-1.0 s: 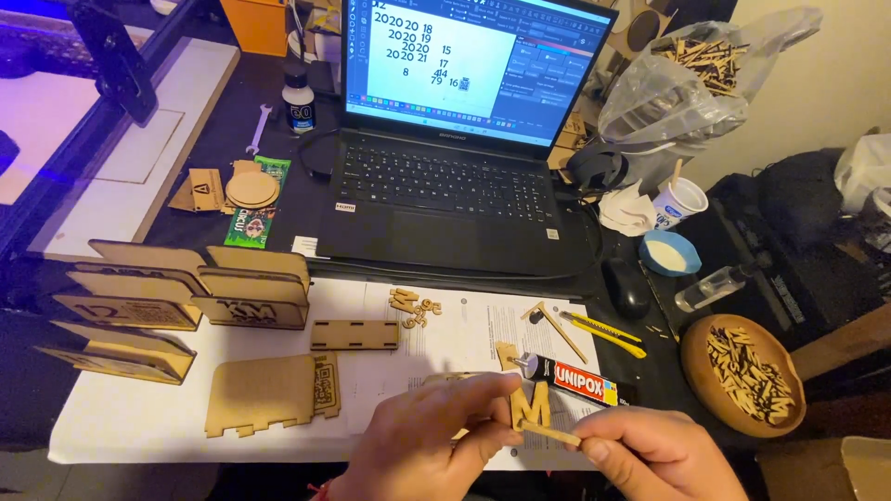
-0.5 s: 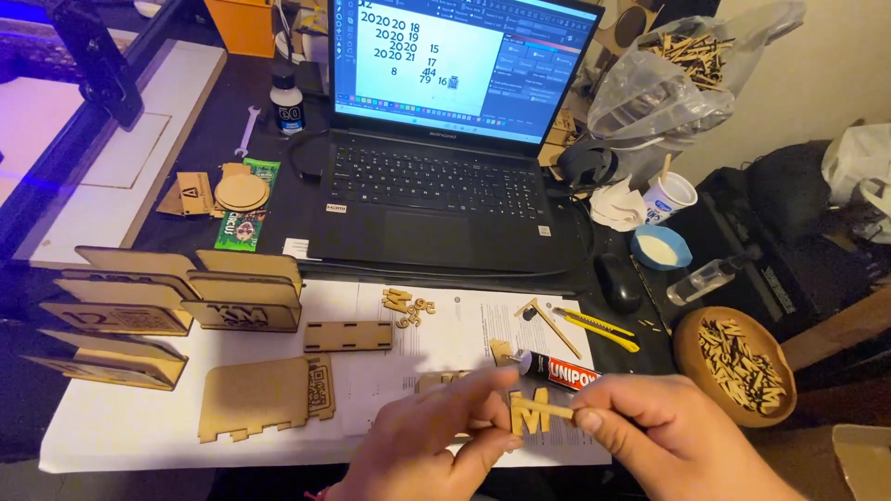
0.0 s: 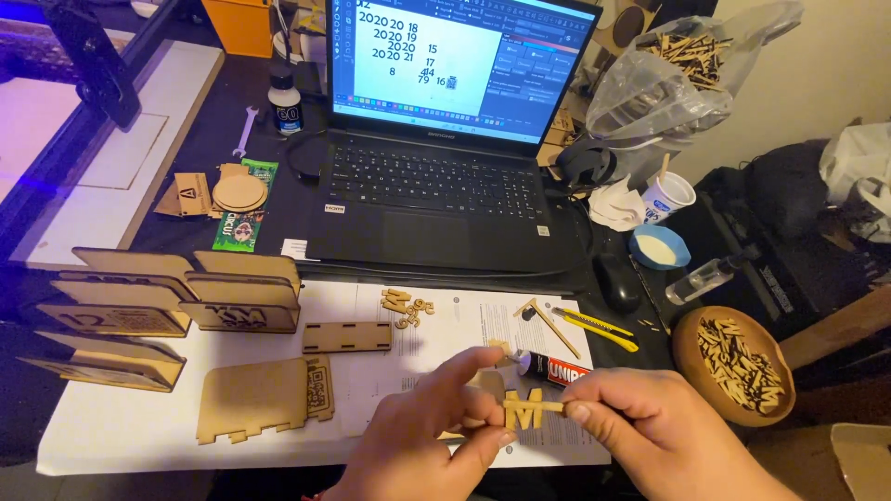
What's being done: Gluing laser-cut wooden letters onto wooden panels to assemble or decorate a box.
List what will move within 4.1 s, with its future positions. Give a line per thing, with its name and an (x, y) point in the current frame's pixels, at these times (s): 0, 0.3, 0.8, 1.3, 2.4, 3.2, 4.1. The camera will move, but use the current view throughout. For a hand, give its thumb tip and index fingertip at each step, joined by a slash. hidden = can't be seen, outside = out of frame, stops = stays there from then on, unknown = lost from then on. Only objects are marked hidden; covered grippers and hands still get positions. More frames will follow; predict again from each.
wooden letter M: (523, 409) (525, 415) (436, 410) (498, 424) (471, 387) (472, 390) (475, 381)
thin wooden glue stick: (543, 406) (550, 379) (579, 386) (577, 443) (468, 408) (479, 410) (532, 389)
left hand: (500, 434)/(498, 356) (497, 436)/(502, 363) (421, 436)/(426, 389) (489, 455)/(494, 396) (393, 424)/(396, 423) (385, 418)/(391, 421) (379, 413)/(377, 444)
right hand: (566, 413)/(566, 425) (583, 387)/(567, 394) (586, 401)/(576, 407) (506, 456)/(512, 400) (483, 416)/(483, 384) (489, 417)/(480, 379) (509, 388)/(492, 364)

